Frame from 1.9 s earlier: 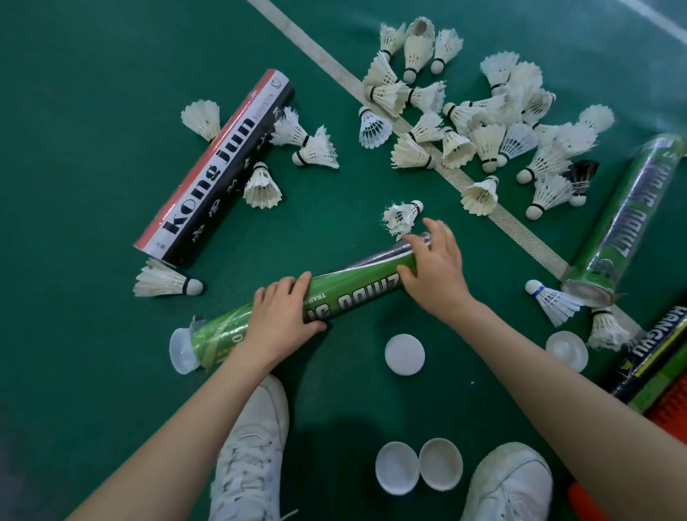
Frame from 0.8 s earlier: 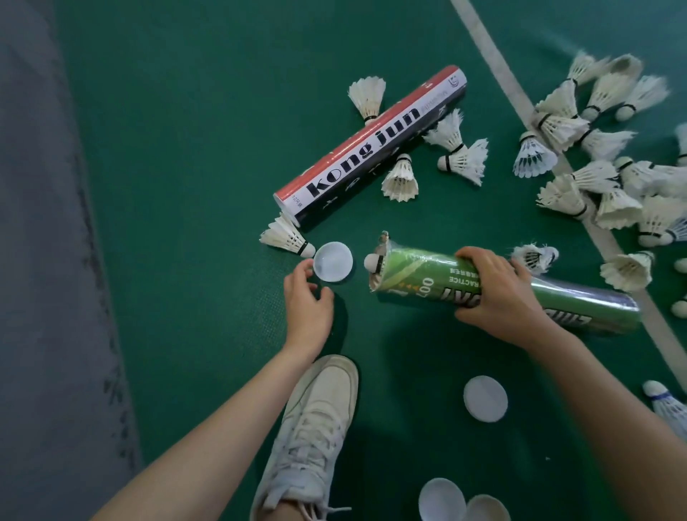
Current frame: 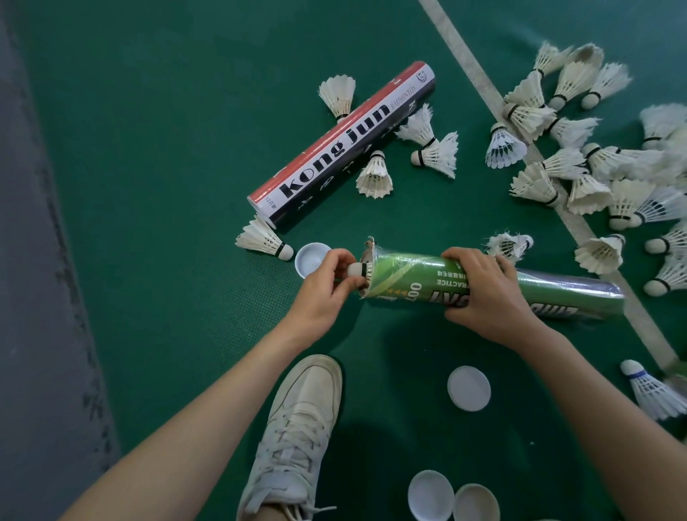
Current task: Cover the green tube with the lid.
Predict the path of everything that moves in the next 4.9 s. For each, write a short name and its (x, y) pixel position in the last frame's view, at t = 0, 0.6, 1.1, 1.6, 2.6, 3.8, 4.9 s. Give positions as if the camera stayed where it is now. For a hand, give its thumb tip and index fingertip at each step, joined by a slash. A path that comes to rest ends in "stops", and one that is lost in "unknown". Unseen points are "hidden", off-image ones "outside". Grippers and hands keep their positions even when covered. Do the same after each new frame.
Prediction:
green shuttlecock tube: (494, 286) (494, 286) (496, 294) (482, 274) (483, 271) (479, 273) (486, 299)
white plastic lid: (312, 260) (312, 260) (330, 268) (356, 236) (370, 221) hidden hidden
white feather shuttlecock: (360, 271) (348, 197) (347, 203) stops
left hand: (363, 273)/(358, 263) (335, 214)/(332, 208) (329, 266)/(323, 240) (364, 240)/(369, 215) (352, 191)/(369, 196) (355, 203)/(367, 198) (394, 295)/(413, 249)
right hand: (444, 311)/(441, 258) (448, 311)/(444, 255) (447, 316)/(441, 264) (440, 295)/(441, 238) (437, 287)/(442, 231) (432, 293)/(437, 236) (485, 323)/(489, 265)

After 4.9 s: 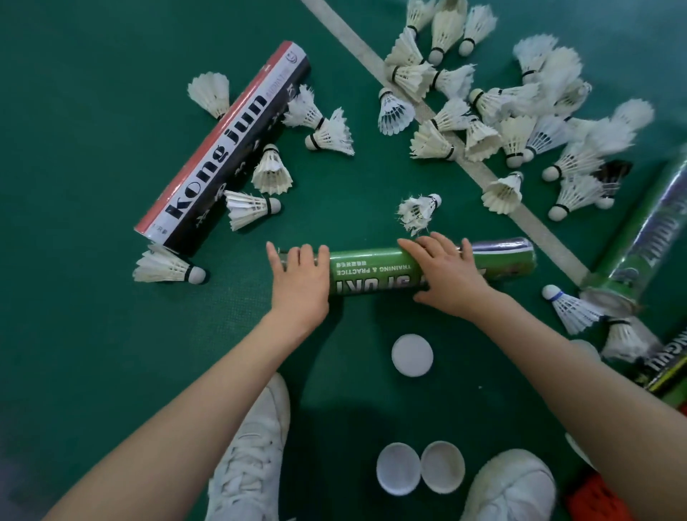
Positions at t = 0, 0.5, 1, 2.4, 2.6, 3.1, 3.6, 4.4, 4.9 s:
green shuttlecock tube: (406, 269) (395, 271) (343, 278) (341, 277) (343, 268) (321, 284) (315, 283) (310, 292) (313, 295)
white plastic lid: (412, 356) (412, 357) (443, 341) (502, 199) (492, 195) (451, 196) (444, 203) (436, 204) (429, 210)
left hand: (317, 289)/(325, 239) (393, 289)/(409, 240) (359, 307)/(356, 250) (366, 305)/(360, 240) (361, 298)/(355, 238) (424, 257)/(410, 185) (419, 260)/(406, 189) (416, 261)/(400, 192) (416, 266)/(403, 207)
right hand: (412, 292)/(402, 235) (404, 377)/(403, 329) (430, 335)/(443, 326) (492, 186)/(480, 174) (476, 187)/(474, 196) (453, 194)/(450, 203) (433, 202)/(428, 182) (431, 210)/(424, 191) (415, 205)/(414, 197)

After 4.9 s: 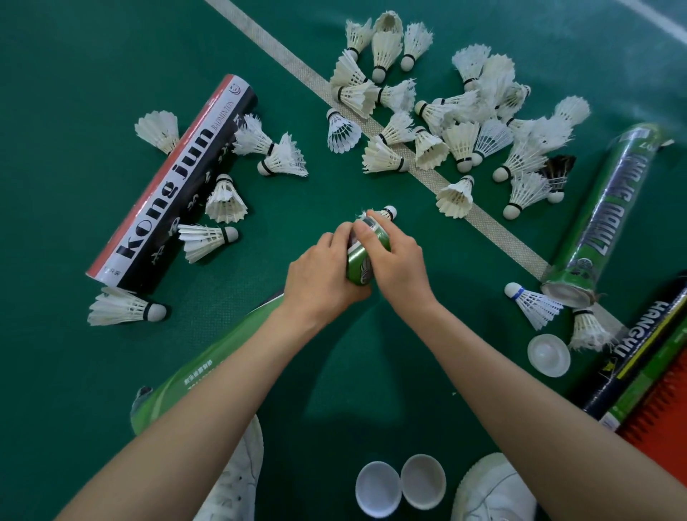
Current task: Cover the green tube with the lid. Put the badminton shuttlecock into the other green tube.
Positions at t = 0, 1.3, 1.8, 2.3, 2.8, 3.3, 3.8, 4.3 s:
green shuttlecock tube: (270, 320) hidden (346, 275) (329, 273) stops
green shuttlecock tube with barcode: (605, 213) (622, 215) (636, 187) (444, 169) (352, 232) (262, 284) (239, 267) (258, 262)
white feather shuttlecock: (456, 198) (456, 198) (456, 198) (456, 198) (456, 198) (456, 198) (463, 186) (475, 174)
left hand: (369, 280)/(351, 223) (475, 292)/(487, 264) (454, 253)/(467, 242) (463, 222)/(430, 206) (317, 279)/(315, 215) (329, 290)/(323, 213) (304, 261)/(287, 192) (322, 255)/(310, 185)
right hand: (357, 221)/(360, 212) (577, 265)/(616, 271) (596, 221)/(597, 235) (439, 256)/(445, 239) (440, 174)/(482, 195) (396, 198)/(392, 211) (423, 199)/(433, 181) (467, 184)/(475, 183)

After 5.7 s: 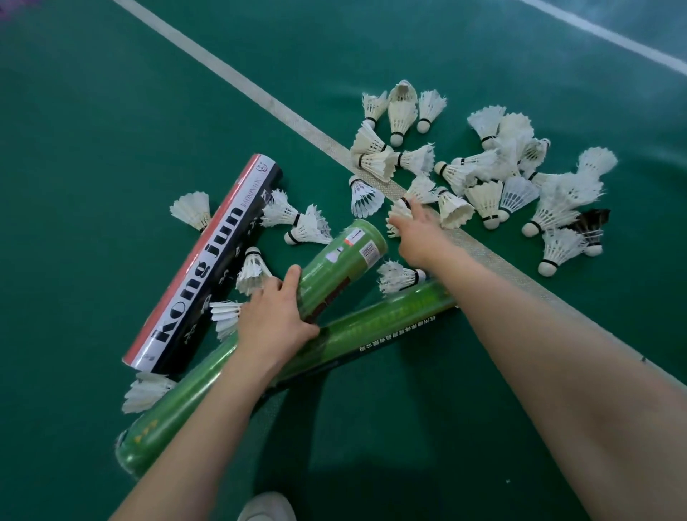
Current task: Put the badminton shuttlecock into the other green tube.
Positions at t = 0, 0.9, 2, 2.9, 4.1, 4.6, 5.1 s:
green shuttlecock tube with barcode: (255, 344) (288, 357) (287, 324) (349, 341) (334, 332) (323, 364) (321, 307)
white feather shuttlecock: (401, 218) (433, 232) hidden hidden hidden hidden hidden
white feather shuttlecock: (560, 249) (560, 249) (560, 249) (560, 249) (523, 230) (487, 239) hidden
left hand: (319, 324)/(295, 260) (353, 342)/(329, 268) (348, 305)/(331, 242) (415, 335)/(416, 265) (403, 316)/(394, 248) (398, 350)/(386, 270) (389, 311)/(381, 234)
right hand: (417, 245)/(387, 214) (452, 237)/(437, 246) (464, 212)/(468, 202) (528, 249)/(516, 249) (539, 221)/(544, 209) (513, 225)/(483, 207) (459, 203)/(448, 195)

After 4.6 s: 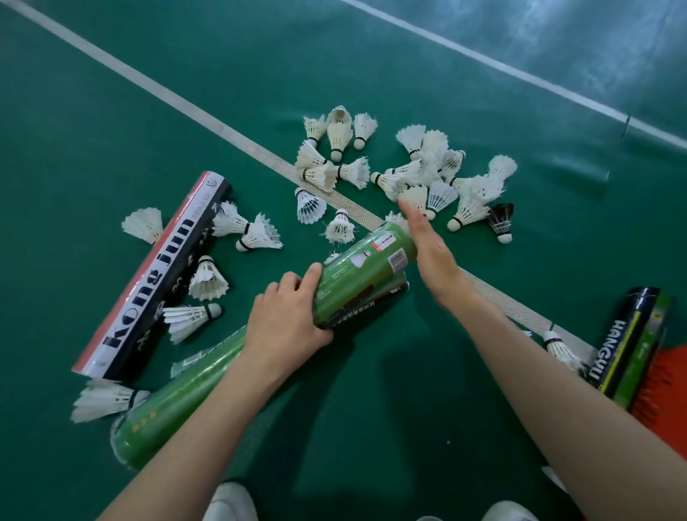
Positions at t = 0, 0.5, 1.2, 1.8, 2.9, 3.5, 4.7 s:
green shuttlecock tube with barcode: (266, 342) (264, 295) (295, 239) (334, 225) (330, 227) (301, 245) (324, 239)
white feather shuttlecock: (413, 198) (413, 198) (413, 198) (469, 150) (462, 163) hidden hidden
bluish-white shuttlecock: (439, 197) (439, 197) (439, 197) (439, 197) hidden (440, 201) (437, 172)
left hand: (334, 325)/(318, 256) (325, 292)/(316, 228) (352, 230)/(341, 184) (386, 216)/(370, 162) (382, 231)/(381, 175) (353, 244)/(347, 192) (370, 243)/(361, 185)
right hand: (410, 207)/(394, 198) (376, 197)/(371, 193) (419, 198)/(418, 179) (481, 129)/(475, 137) (476, 143)/(463, 142) (432, 187)/(435, 178) (447, 151)/(435, 142)

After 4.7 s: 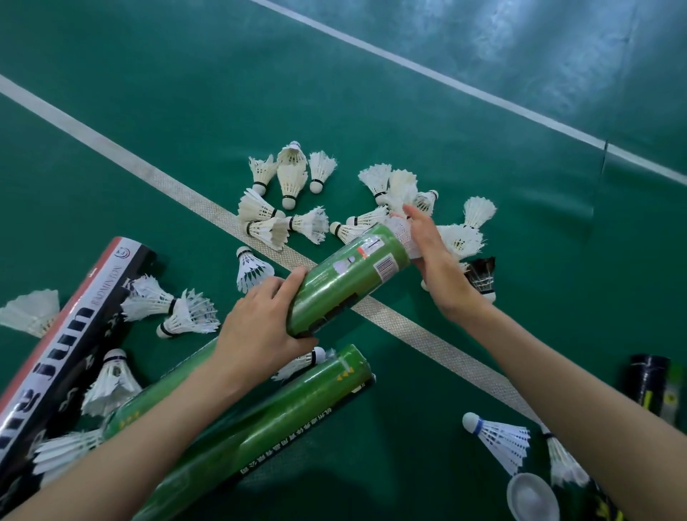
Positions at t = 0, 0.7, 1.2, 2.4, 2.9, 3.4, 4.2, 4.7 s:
green shuttlecock tube with barcode: (258, 338) (255, 348) (248, 345) (249, 360) (246, 363) (248, 359) (226, 348) (201, 348)
white feather shuttlecock: hidden (441, 269) (418, 229) (394, 271) hidden hidden hidden hidden
black feather shuttlecock: (482, 277) hidden hidden (457, 281) (453, 301) (398, 233) hidden hidden
left hand: (320, 335)/(306, 260) (325, 341)/(320, 272) (321, 342)/(306, 267) (326, 350)/(314, 278) (328, 352)/(314, 282) (325, 353)/(306, 276) (296, 336)/(273, 265) (270, 332)/(245, 268)
right hand: (409, 222)/(396, 206) (454, 264)/(449, 254) (423, 229)/(433, 201) (462, 293)/(467, 271) (446, 285)/(458, 286) (409, 234)/(411, 242) (354, 221)/(332, 212) (346, 234)/(346, 229)

